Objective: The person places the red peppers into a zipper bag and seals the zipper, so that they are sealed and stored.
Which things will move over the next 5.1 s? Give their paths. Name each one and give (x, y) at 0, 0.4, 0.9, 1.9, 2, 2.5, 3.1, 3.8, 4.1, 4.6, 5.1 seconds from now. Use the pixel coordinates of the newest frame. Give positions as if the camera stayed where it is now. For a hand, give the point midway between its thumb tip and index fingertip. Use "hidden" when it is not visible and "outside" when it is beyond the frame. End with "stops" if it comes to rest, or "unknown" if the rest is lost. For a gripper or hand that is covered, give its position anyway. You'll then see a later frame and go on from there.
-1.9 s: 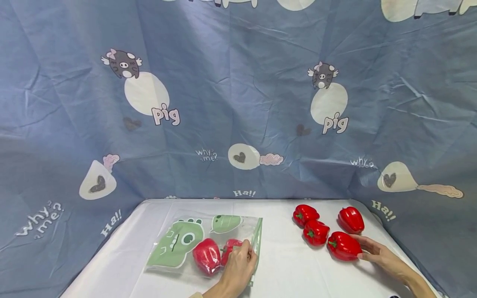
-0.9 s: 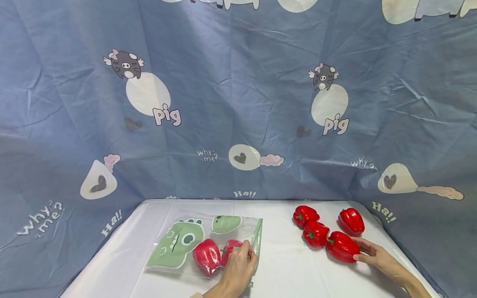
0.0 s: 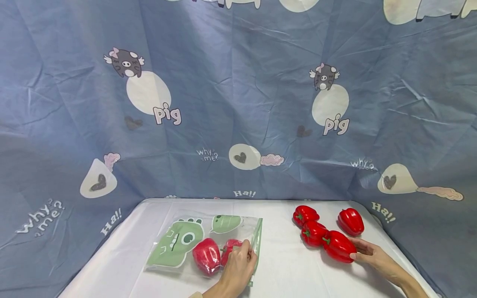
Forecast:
red bell pepper: (340, 247) (335, 247) (327, 249) (303, 253) (300, 255) (292, 257) (279, 257) (265, 255) (265, 256) (260, 256) (254, 257)
red bell pepper: (207, 257) (207, 257) (207, 257) (207, 257) (207, 257) (207, 257) (207, 257) (207, 257) (207, 257) (203, 257) (197, 256)
red bell pepper: (232, 251) (232, 251) (232, 251) (232, 251) (232, 251) (232, 251) (232, 251) (232, 251) (232, 251) (227, 253) (221, 253)
right hand: (344, 246) (339, 247) (330, 247) (306, 250) (303, 252) (295, 253) (281, 253) (266, 252) (266, 253) (261, 253) (255, 254)

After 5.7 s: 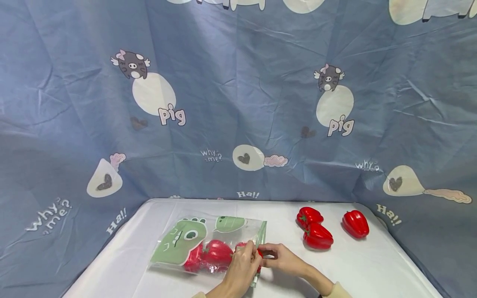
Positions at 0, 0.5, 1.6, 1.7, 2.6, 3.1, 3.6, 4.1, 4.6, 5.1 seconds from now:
red bell pepper: (247, 257) (240, 255) (236, 253) stops
red bell pepper: (194, 257) (189, 259) (184, 259) stops
red bell pepper: (218, 253) (213, 253) (207, 252) stops
right hand: (252, 255) (249, 258) (249, 254) (252, 254) (277, 250) (292, 243) (309, 231) (319, 229) (321, 231) (318, 234)

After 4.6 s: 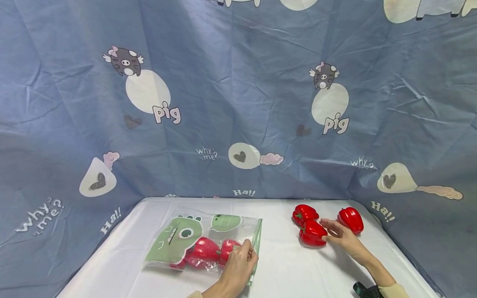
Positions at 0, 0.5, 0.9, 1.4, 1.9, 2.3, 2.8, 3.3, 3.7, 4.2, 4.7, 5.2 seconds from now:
red bell pepper: (314, 233) (312, 233) (311, 234) (304, 232) (289, 235) (278, 238) (269, 240) (263, 240) (259, 239) (254, 238) (248, 236) (242, 235)
right hand: (317, 228) (314, 231) (312, 232) (305, 230) (291, 233) (279, 236) (270, 237) (264, 238) (260, 236) (256, 238) (252, 238) (248, 238)

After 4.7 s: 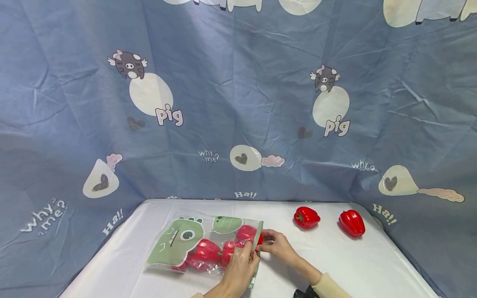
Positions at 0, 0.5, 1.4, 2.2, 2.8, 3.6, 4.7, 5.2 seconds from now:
right hand: (253, 240) (249, 240) (264, 237) (287, 230) (302, 220) (309, 214) (304, 218) (302, 218)

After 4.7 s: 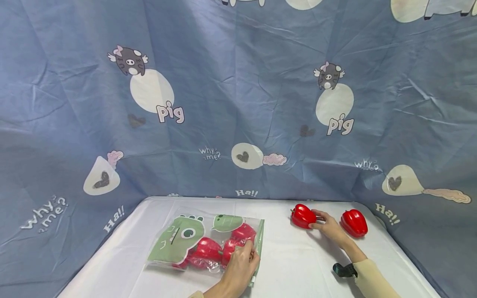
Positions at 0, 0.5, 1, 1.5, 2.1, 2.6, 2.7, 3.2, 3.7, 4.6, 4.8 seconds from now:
red bell pepper: (243, 234) (243, 234) (243, 234) (243, 234) (243, 234) (243, 234) (243, 234) (243, 234) (233, 233) (223, 231) (220, 230)
red bell pepper: (303, 216) (303, 216) (303, 218) (296, 221) (285, 232) (276, 239) (274, 239) (270, 240) (261, 241) (250, 235) (247, 234)
right hand: (305, 218) (303, 218) (304, 219) (297, 223) (286, 232) (277, 238) (275, 239) (270, 239) (261, 240) (254, 237) (251, 237)

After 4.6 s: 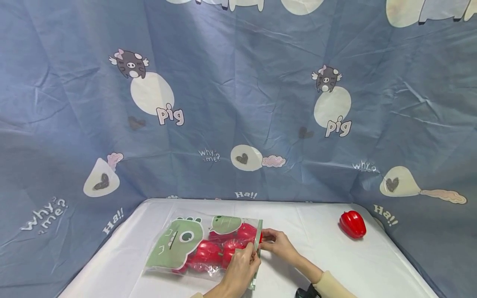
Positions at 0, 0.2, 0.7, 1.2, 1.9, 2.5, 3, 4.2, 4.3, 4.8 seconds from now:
right hand: (253, 239) (251, 238) (248, 239) (255, 237) (275, 233) (302, 225) (320, 221) (354, 221) (354, 222) (354, 226)

